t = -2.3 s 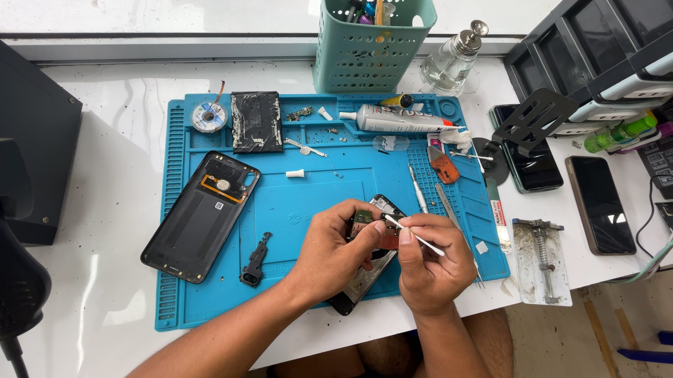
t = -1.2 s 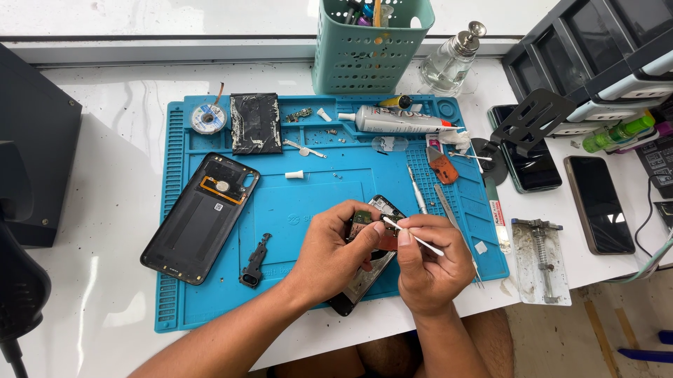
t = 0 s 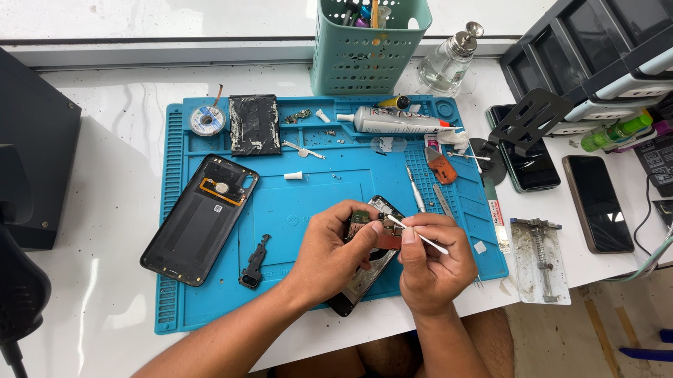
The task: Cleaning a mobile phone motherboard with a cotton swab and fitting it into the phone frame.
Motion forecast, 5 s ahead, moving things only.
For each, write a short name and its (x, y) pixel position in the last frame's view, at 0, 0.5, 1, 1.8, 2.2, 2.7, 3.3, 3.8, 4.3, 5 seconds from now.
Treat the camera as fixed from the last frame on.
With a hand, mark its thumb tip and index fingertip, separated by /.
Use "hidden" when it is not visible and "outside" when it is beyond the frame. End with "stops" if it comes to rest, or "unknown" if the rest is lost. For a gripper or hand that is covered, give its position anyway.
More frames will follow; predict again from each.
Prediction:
white cotton swab: (417, 234) (428, 241) (417, 243) (399, 264) (419, 252) (424, 239) (434, 239) (438, 240) (418, 241) (408, 231)
phone motherboard: (376, 229) (364, 216) (364, 201) (364, 208) (371, 209) (370, 206) (370, 210) (378, 217) (382, 221) (383, 222)
left hand: (379, 223)/(383, 221) (357, 205)/(363, 204) (357, 202)/(356, 184) (370, 214)/(368, 179) (346, 199)/(392, 205) (342, 182)/(403, 215) (353, 201)/(396, 207) (361, 203)/(386, 210) (366, 203)/(376, 210) (366, 204)/(371, 209)
right hand: (412, 230)/(417, 233) (423, 238)/(429, 241) (410, 242)/(412, 241) (393, 264)/(393, 260) (409, 251)/(417, 248) (417, 239)/(425, 236) (427, 237)/(434, 236) (431, 239)/(437, 236) (411, 239)/(418, 236) (401, 232)/(408, 228)

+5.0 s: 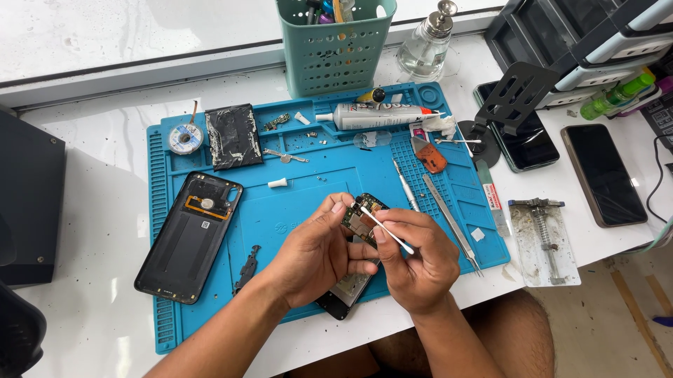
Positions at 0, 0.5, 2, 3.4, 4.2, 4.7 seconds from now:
white cotton swab: (387, 230) (381, 229) (386, 235) (376, 237) (380, 236) (374, 236)
left hand: (344, 205)/(351, 210) (345, 206)/(352, 214) (345, 210)/(360, 214) (346, 209)/(360, 217) (346, 206)/(365, 216) (340, 209)/(365, 213)
right hand: (380, 232)/(386, 227) (375, 231)/(379, 225) (379, 234)/(386, 232) (370, 237)/(375, 236) (375, 235)/(379, 234) (365, 233)/(373, 233)

